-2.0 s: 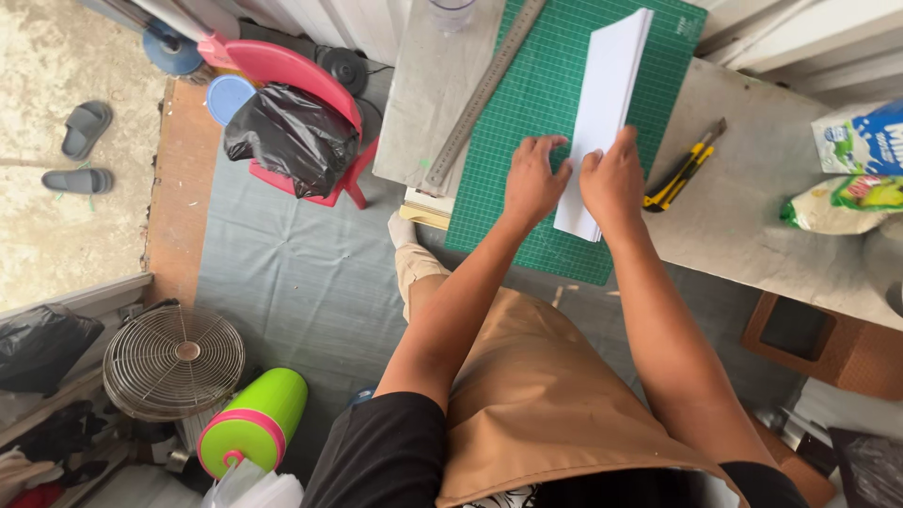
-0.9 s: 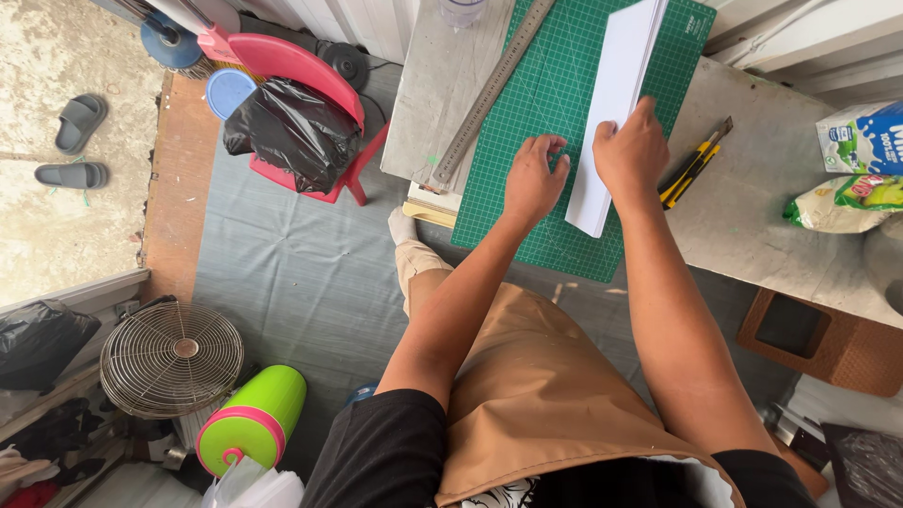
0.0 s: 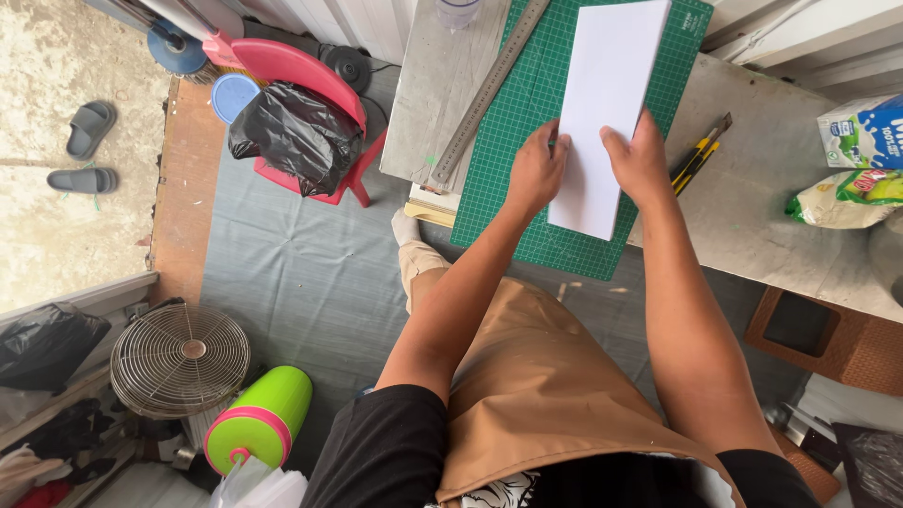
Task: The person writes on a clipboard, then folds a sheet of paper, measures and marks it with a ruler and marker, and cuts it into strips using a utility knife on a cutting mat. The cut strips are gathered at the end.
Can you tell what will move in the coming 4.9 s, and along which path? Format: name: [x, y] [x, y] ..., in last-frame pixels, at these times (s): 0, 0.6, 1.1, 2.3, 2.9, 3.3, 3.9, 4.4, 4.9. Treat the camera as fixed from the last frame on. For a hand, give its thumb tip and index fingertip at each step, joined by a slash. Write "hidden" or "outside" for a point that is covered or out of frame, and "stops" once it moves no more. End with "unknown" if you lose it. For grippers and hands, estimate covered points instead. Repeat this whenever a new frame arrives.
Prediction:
folded white paper stack: [604, 116] [591, 127] [590, 126] [589, 128] [633, 109] [602, 128] [625, 104] [607, 109] [608, 112]
left hand: [564, 138]/[557, 124] [567, 127]/[556, 116] [567, 121]/[535, 99] [585, 134]/[553, 113] [602, 138]/[586, 103] [599, 85]/[627, 29] [580, 71]/[586, 65] [568, 69]/[577, 64] [576, 70]/[585, 66]
right hand: [604, 131]/[616, 113] [600, 143]/[629, 122] [609, 142]/[640, 125] [620, 134]/[632, 124] [628, 132]/[628, 123] [602, 133]/[614, 118] [630, 142]/[643, 143] [619, 149]/[633, 139] [619, 155]/[633, 147]

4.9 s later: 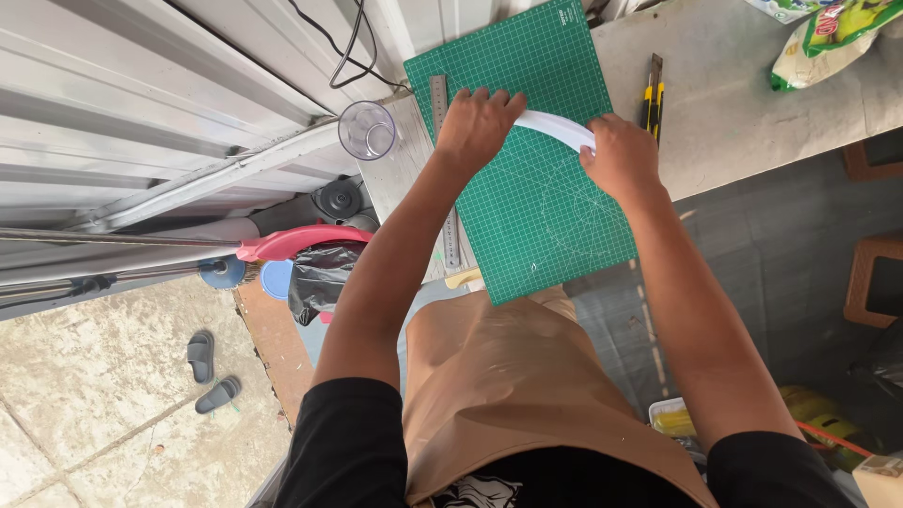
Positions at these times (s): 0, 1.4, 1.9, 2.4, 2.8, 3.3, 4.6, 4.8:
folded white paper stack: [550, 126] [541, 144] [538, 139] [531, 141] [541, 139] [551, 144] stops
left hand: [502, 118]/[506, 112] [541, 82]/[550, 79] [536, 144]/[539, 124] [538, 156]/[536, 137] [509, 199]/[497, 182] [515, 198]/[501, 190] [476, 97]/[465, 105] [478, 95]/[464, 103]
right hand: [584, 152]/[590, 138] [555, 182]/[562, 176] [555, 179]/[563, 171] [554, 195]/[553, 161] [555, 190]/[555, 160] [586, 161]/[585, 147] [565, 70]/[561, 72] [561, 71]/[555, 73]

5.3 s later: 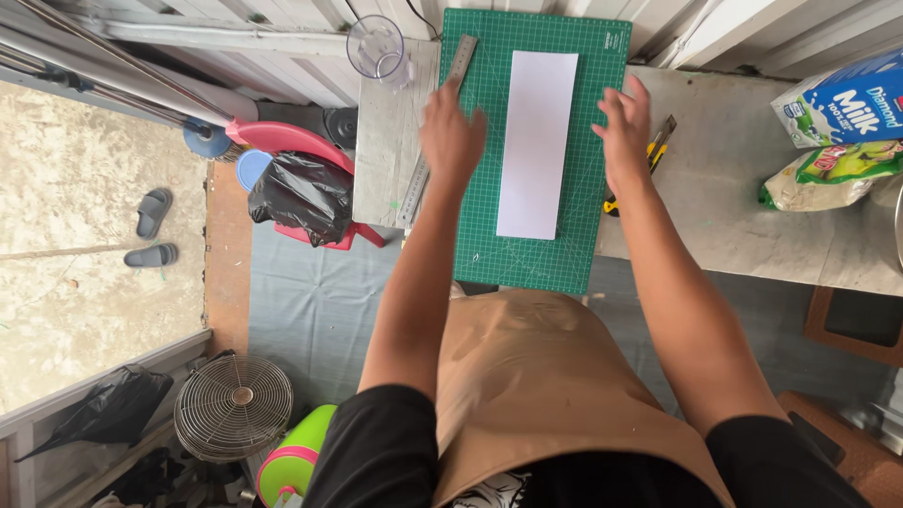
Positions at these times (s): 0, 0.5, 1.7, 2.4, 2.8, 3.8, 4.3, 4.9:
steel ruler: [432, 133] [441, 121] [586, 207] [626, 205] [589, 222] stops
left hand: [479, 112]/[453, 85] [413, 199]/[401, 195] [496, 204]/[490, 198] [507, 226]/[499, 220] [503, 204]/[499, 205] [500, 210]/[496, 212] [500, 210]/[495, 212] [487, 206]/[483, 212]
right hand: [610, 96]/[626, 83] [604, 214]/[612, 184] [583, 216]/[583, 198] [631, 199]/[634, 201] [607, 220]/[592, 230] [578, 228]/[579, 209] [578, 229]/[580, 207] [577, 238]/[587, 199]

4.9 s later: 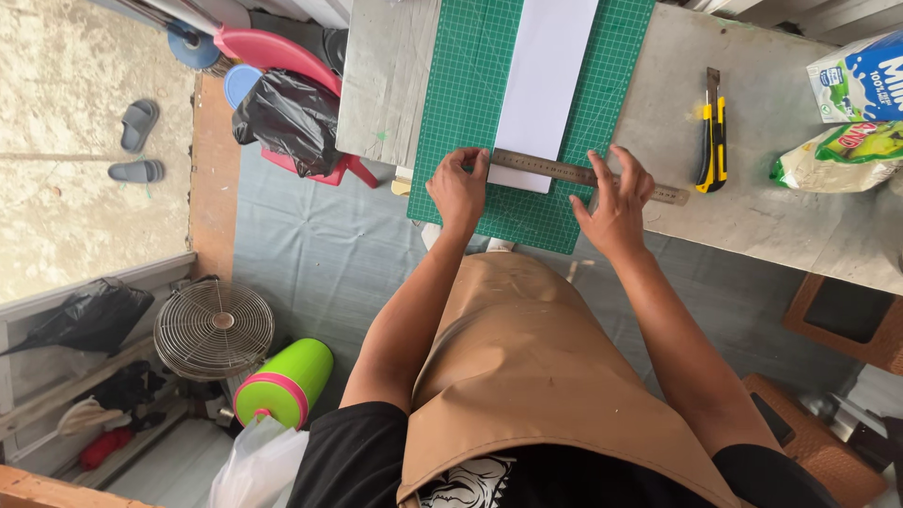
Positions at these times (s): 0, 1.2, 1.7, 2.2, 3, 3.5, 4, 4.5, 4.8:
steel ruler: [586, 175] hidden [588, 215] [588, 215] [577, 200] stops
pale green pen: hidden outside outside [398, 210] [489, 158] stops
left hand: [482, 151]/[477, 157] outside outside [405, 227]/[401, 228] [492, 172]/[483, 175] stops
right hand: [573, 197]/[589, 154] [378, 403]/[369, 391] [402, 352]/[395, 347] [524, 227]/[522, 209] [571, 209]/[573, 189] stops

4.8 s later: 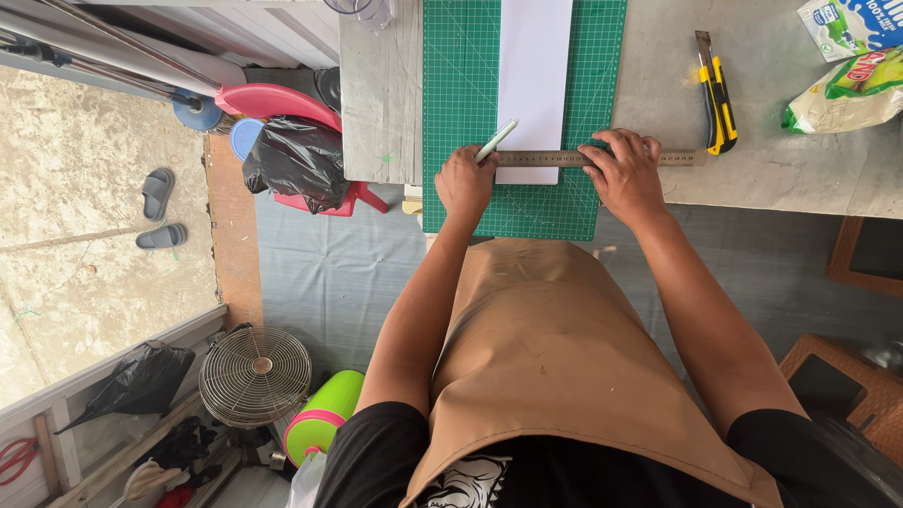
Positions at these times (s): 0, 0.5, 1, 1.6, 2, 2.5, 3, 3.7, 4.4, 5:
steel ruler: [595, 158] [592, 158] [598, 157] [607, 156] [609, 156] [610, 156] [609, 155] [598, 157] [609, 65] [610, 39]
pale green pen: [495, 141] [496, 140] [495, 140] [491, 135] [501, 138] [504, 139] [502, 136] [422, 179] [440, 110] [494, 34]
left hand: [497, 155]/[484, 158] [497, 155]/[484, 159] [495, 153]/[482, 159] [526, 137]/[520, 137] [528, 150]/[518, 144] [528, 148]/[520, 143] [526, 147]/[519, 143] [443, 143]/[452, 140] [454, 83]/[456, 84] [495, 45]/[485, 50]
right hand: [584, 169]/[582, 152] [585, 169]/[582, 151] [522, 203]/[528, 161] [522, 212]/[531, 162] [521, 211]/[531, 162] [521, 211]/[530, 163] [520, 210]/[529, 161] [575, 176]/[578, 141] [583, 84]/[584, 61] [583, 55]/[586, 32]

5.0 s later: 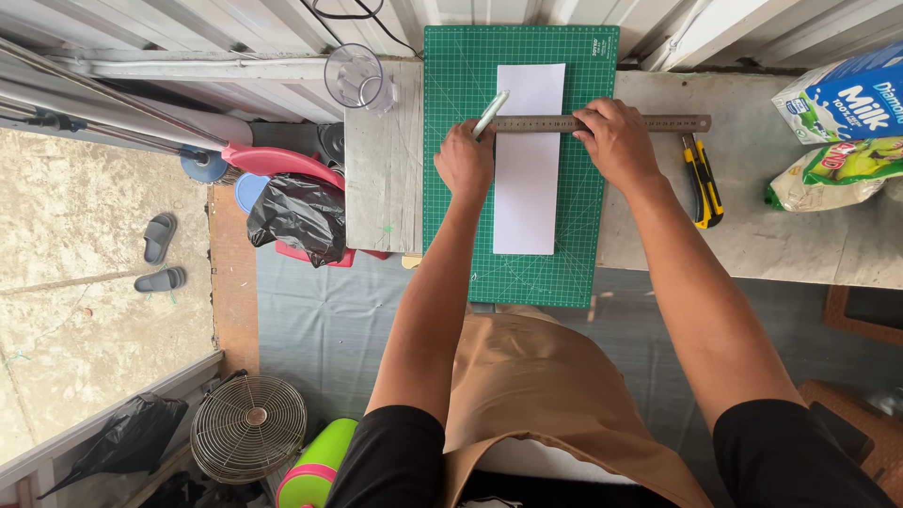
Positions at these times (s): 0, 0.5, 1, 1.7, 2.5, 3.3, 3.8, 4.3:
steel ruler: [598, 124] [601, 123] [599, 124] [601, 121] [607, 122] [602, 126] [601, 125] [560, 155]
pale green pen: [490, 114] [490, 114] [492, 114] [465, 98] [504, 93] [427, 112] [392, 164] [389, 170]
left hand: [491, 125]/[481, 128] [497, 126]/[484, 131] [497, 126]/[484, 133] [489, 82]/[503, 90] [526, 106]/[521, 107] [446, 129]/[437, 147] [412, 179]/[385, 166] [547, 257]/[552, 252]
right hand: [574, 136]/[575, 116] [577, 135]/[579, 115] [578, 136]/[578, 114] [518, 173]/[527, 127] [517, 176]/[527, 129] [545, 139]/[540, 116] [580, 127]/[589, 109] [548, 137]/[559, 133]

